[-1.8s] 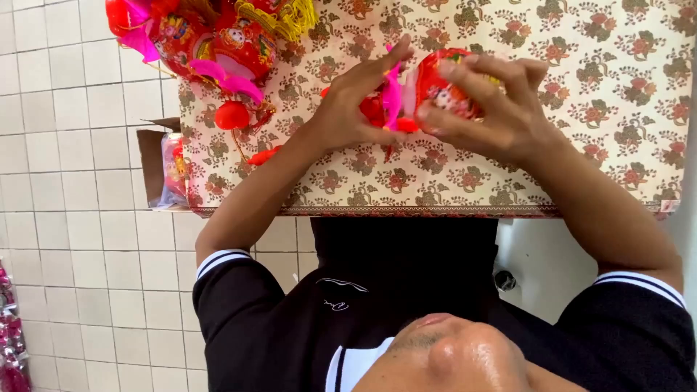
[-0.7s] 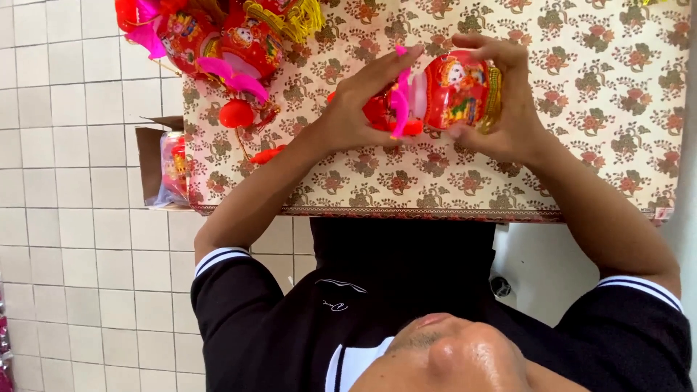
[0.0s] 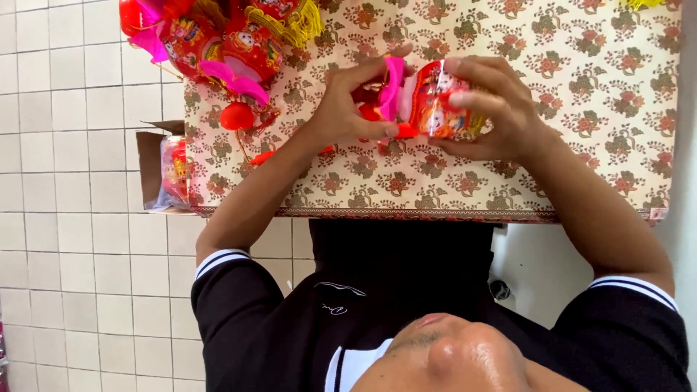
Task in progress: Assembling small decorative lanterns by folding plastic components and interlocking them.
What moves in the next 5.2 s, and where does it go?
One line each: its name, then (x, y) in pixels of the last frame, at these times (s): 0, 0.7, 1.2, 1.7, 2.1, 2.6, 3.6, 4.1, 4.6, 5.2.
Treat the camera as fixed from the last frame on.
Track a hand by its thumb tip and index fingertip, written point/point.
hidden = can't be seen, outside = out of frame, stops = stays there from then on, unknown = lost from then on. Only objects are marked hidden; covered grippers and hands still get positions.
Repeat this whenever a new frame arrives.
red lantern with pink top and yellow tassel: (433, 99) (438, 97) (433, 98) (437, 101) (436, 99) (429, 82) (438, 86) (437, 94) (438, 101) (441, 102)
left hand: (403, 128)/(411, 72) (404, 135)/(399, 48) (403, 139)/(400, 50) (401, 144)/(403, 57) (403, 148)/(407, 63) (399, 121)/(388, 37) (404, 141)/(396, 49) (407, 142)/(396, 50) (414, 140)/(410, 78) (410, 141)/(410, 80)
right hand: (430, 142)/(451, 99) (438, 138)/(462, 67) (431, 141)/(454, 85) (437, 143)/(458, 75) (447, 131)/(457, 66) (441, 125)/(461, 34) (456, 126)/(476, 42) (449, 136)/(469, 54) (486, 89)/(450, 74) (468, 123)/(457, 61)

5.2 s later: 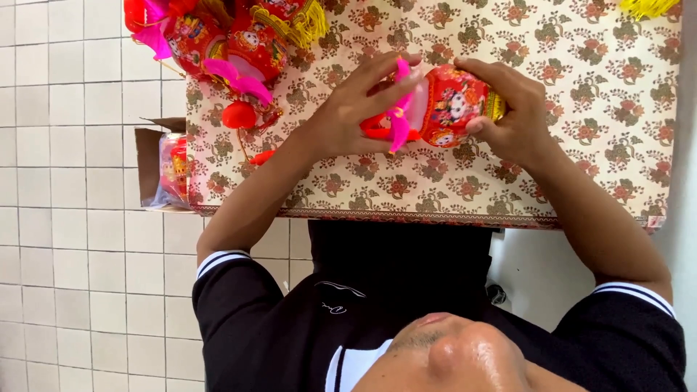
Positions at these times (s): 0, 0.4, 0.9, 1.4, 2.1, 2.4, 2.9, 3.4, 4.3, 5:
red lantern with pink top and yellow tassel: (446, 106) (444, 107) (442, 110) (450, 97) (442, 92) (440, 100) (435, 104) (436, 107) (442, 93) (442, 108)
left hand: (413, 144)/(417, 84) (416, 137)/(419, 88) (414, 142)/(418, 96) (418, 137)/(407, 67) (414, 138)/(411, 55) (417, 140)/(414, 67) (404, 135)/(406, 96) (413, 136)/(418, 71) (410, 134)/(402, 53) (415, 138)/(419, 92)
right hand: (473, 127)/(463, 66) (484, 105)/(454, 76) (483, 100)/(455, 90) (509, 90)/(447, 76) (462, 126)/(475, 60) (471, 110)/(470, 76) (436, 149)/(460, 72) (439, 126)/(452, 119) (449, 143)/(484, 60) (471, 118)/(451, 84)

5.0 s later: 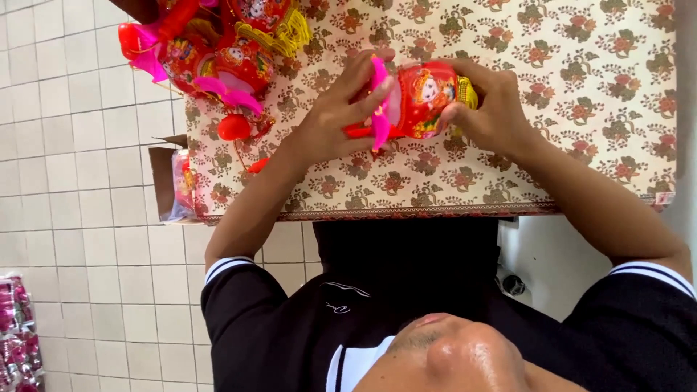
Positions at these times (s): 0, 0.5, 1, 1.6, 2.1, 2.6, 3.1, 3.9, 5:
red lantern with pink top and yellow tassel: (419, 100) (414, 94) (411, 90) (423, 99) (417, 90) (419, 98) (416, 94) (445, 52) (468, 8)
left hand: (399, 132)/(391, 87) (391, 133)/(380, 65) (387, 141)/(382, 110) (401, 137)/(394, 78) (399, 142)/(387, 65) (398, 130)/(415, 93) (391, 124)/(380, 78) (394, 148)/(346, 35) (390, 152)/(385, 125)
right hand: (445, 107)/(428, 75) (447, 94)/(425, 74) (428, 126)/(442, 53) (461, 82)/(435, 61) (432, 132)/(442, 50) (447, 79)/(431, 105) (425, 137)/(441, 62) (439, 84)/(469, 23) (463, 26)/outside

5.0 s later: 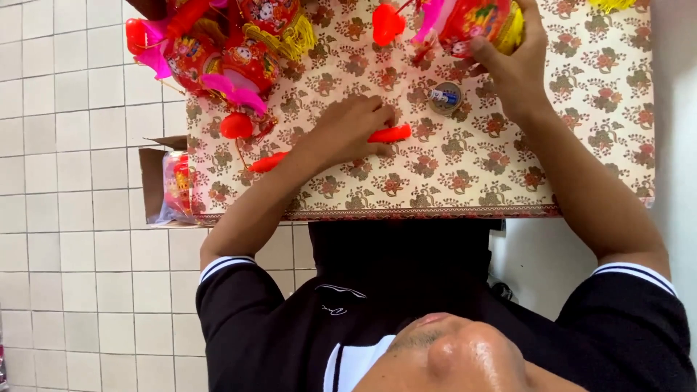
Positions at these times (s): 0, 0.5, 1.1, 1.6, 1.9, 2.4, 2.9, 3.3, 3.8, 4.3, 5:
red lantern with pink top and yellow tassel: (470, 22) (458, 37) (463, 59) stops
red plastic tube handle: (372, 137) (373, 100) (368, 100) (378, 111) (379, 111) (378, 118) (324, 70) (335, 72) (337, 85) (345, 75) (356, 90)
small blue and white battery: (443, 97) (443, 97) (433, 100) (425, 103) (421, 105) hidden hidden hidden hidden hidden hidden
small red handle cap: hidden (381, 20) (375, 25) (375, 25) (375, 25) (375, 25) (375, 25) (377, 40) (375, 72) (371, 67) (379, 80)
left hand: (392, 156)/(387, 130) (386, 99)/(400, 81) (391, 102)/(392, 93) (403, 117)/(403, 107) (401, 122)/(405, 102) (405, 126)/(415, 97) (346, 62)/(340, 72) (351, 72)/(347, 52) (348, 89)/(353, 64) (357, 82)/(363, 57) (371, 98)/(370, 67)
right hand: (466, 39)/(498, 2) (448, 61)/(485, 4) (422, 102)/(426, 81) (427, 91)/(437, 93) (432, 123)/(429, 111) (408, 119)/(407, 112) (404, 72)/(366, 72) (364, 84)/(377, 53) (375, 88)/(377, 56) (374, 62)/(365, 62) (371, 84)/(372, 73)

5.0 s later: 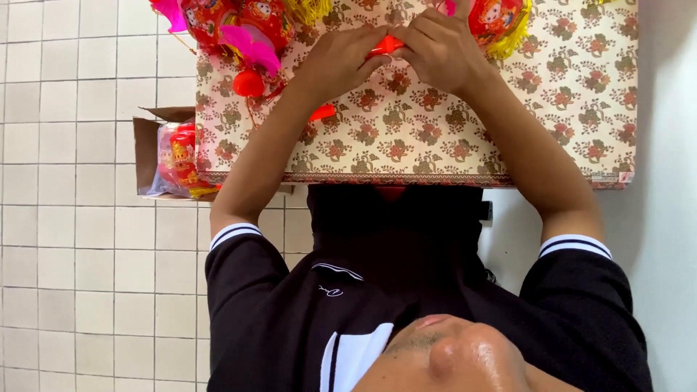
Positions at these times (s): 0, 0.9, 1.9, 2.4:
left hand: (389, 58)/(389, 28) (390, 48)/(368, 34) (400, 51)/(378, 33) (393, 55)/(381, 36)
right hand: (391, 43)/(393, 32) (406, 28)/(409, 27) (403, 30)/(413, 28) (405, 31)/(416, 33)

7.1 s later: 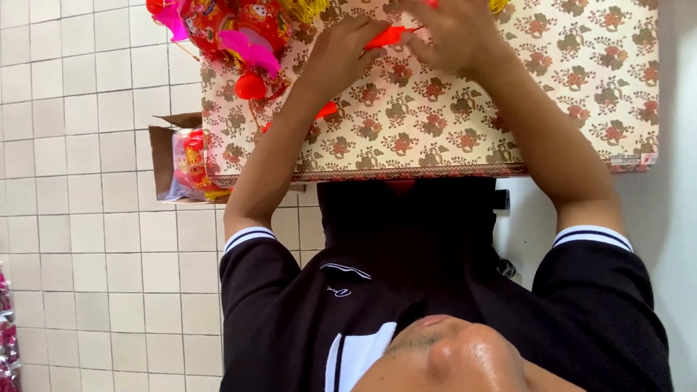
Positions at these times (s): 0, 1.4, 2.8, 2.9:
small red handle cap: (399, 33) (398, 43) (393, 48) (394, 47)
left hand: (383, 49)/(386, 25) (386, 44)/(371, 46) (385, 54)/(376, 49) (384, 49)/(385, 41)
right hand: (399, 29)/(393, 0) (401, 25)/(411, 41) (386, 40)/(400, 36) (379, 46)/(398, 35)

